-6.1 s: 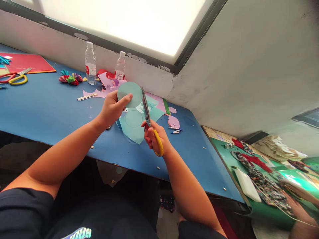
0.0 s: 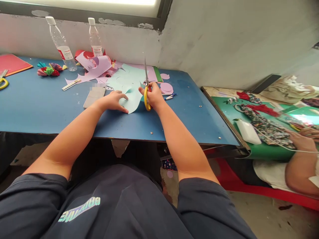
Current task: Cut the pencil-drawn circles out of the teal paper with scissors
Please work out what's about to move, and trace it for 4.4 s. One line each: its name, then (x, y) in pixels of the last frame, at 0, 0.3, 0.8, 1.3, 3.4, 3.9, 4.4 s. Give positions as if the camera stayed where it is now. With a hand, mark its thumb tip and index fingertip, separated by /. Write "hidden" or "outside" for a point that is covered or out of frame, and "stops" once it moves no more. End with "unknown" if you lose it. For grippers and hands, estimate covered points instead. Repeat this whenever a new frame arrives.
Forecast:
scissors with yellow and red handles: (147, 85) (151, 82) (179, 74) (164, 76) (148, 86) (139, 92) (140, 90)
teal paper sheet with drawn circles: (127, 88) (129, 86) (145, 82) (133, 86) (114, 65) (101, 55) (116, 69)
left hand: (132, 115)/(128, 100) (130, 112)/(128, 98) (141, 89)/(140, 102) (120, 82)/(120, 83) (118, 78)/(114, 74) (110, 72)/(108, 70) (122, 79)/(121, 78)
right hand: (137, 89)/(145, 88) (141, 90)/(148, 84) (148, 80)/(149, 75) (143, 79)/(150, 75) (138, 91)/(147, 87) (133, 101)/(142, 92) (133, 98)/(141, 91)

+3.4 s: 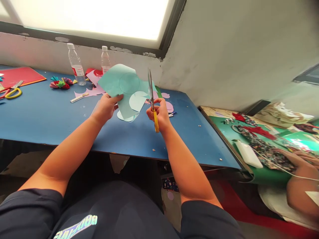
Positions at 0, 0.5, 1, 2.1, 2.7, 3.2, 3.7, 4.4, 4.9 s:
scissors with yellow and red handles: (153, 105) (143, 109) (144, 108) (145, 106) (144, 105) (144, 104) stops
teal paper sheet with drawn circles: (122, 85) (112, 76) (124, 88) (123, 93) (123, 93) (125, 94) stops
left hand: (125, 96)/(122, 91) (118, 90)/(116, 88) (130, 98)/(128, 95) (132, 100)/(124, 109) (132, 102)/(125, 112) (135, 103)/(126, 113) (137, 104)/(128, 114) stops
right hand: (144, 110)/(151, 105) (138, 117)/(146, 109) (137, 114)/(145, 109) (139, 113)/(143, 110) (141, 112)/(143, 116) (141, 109)/(142, 116) (143, 109)/(142, 116) (139, 105)/(141, 114) (141, 107)/(141, 115)

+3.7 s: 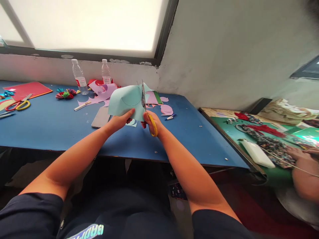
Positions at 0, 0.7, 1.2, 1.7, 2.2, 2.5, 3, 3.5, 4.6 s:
scissors with yellow and red handles: (145, 108) (144, 106) (144, 106) (145, 107) (144, 107) (143, 106) (140, 101) (142, 104) (141, 105)
teal paper sheet with drawn circles: (128, 101) (126, 99) (127, 100) (128, 101) (127, 102) (126, 102) (122, 91) (124, 94) (124, 95)
left hand: (137, 108)/(129, 118) (134, 108)/(130, 116) (136, 109)/(130, 118) (136, 110)/(131, 119) (137, 110)/(131, 121) (139, 109)/(131, 120) (129, 98)/(123, 109) (131, 102)/(124, 113) (134, 108)/(127, 114)
right hand: (142, 112)/(142, 120) (139, 109)/(141, 117) (141, 111)/(142, 119) (141, 110)/(142, 119) (141, 112)/(139, 121) (141, 111)/(140, 120) (136, 102)/(138, 113) (137, 107)/(140, 114) (137, 109)/(136, 116)

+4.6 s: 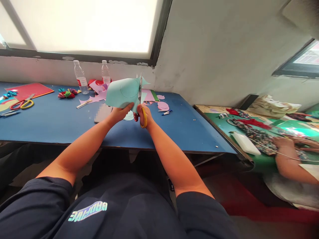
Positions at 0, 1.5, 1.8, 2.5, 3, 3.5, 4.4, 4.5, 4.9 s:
left hand: (134, 104)/(128, 110) (134, 101)/(129, 109) (135, 103)/(129, 110) (134, 103)/(128, 111) (131, 100)/(127, 107) (133, 99)/(127, 109) (131, 97)/(128, 101) stops

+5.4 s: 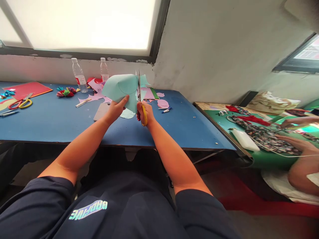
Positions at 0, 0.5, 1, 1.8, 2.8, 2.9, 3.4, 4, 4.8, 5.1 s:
left hand: (129, 95)/(128, 98) (128, 94)/(126, 97) (129, 94)/(126, 94) (129, 93)/(125, 94) (124, 90)/(124, 92) (125, 90)/(124, 93) (126, 91)/(125, 92) (126, 90)/(124, 92) stops

